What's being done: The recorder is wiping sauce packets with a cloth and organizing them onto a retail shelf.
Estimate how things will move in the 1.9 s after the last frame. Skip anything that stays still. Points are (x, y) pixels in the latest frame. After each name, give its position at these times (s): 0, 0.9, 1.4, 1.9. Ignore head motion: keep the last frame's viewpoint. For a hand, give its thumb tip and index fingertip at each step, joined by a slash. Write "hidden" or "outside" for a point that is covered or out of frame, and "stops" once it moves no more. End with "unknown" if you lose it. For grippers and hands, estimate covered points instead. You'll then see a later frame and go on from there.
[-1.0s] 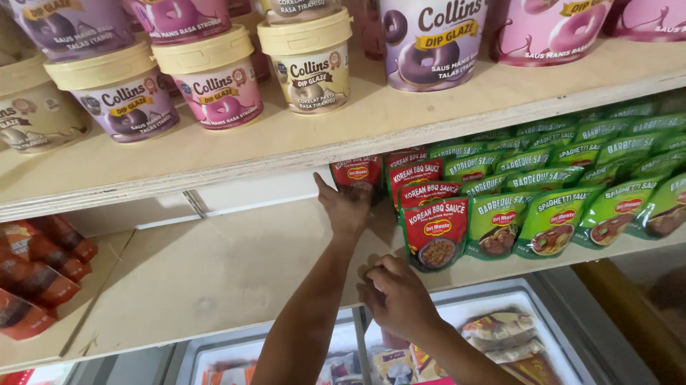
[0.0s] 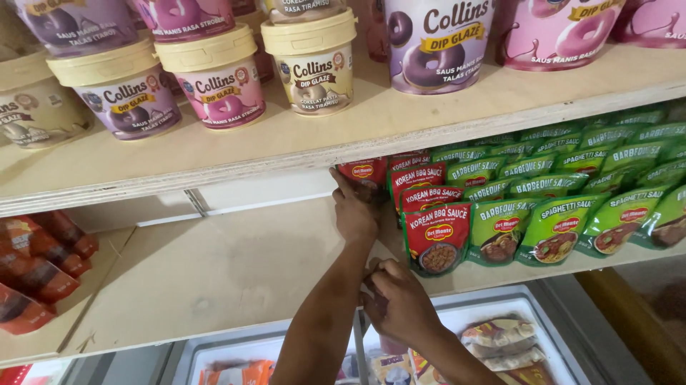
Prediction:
left hand: (372, 189)/(328, 168) (372, 202)/(325, 172) (366, 192)/(315, 173) (370, 206)/(326, 170)

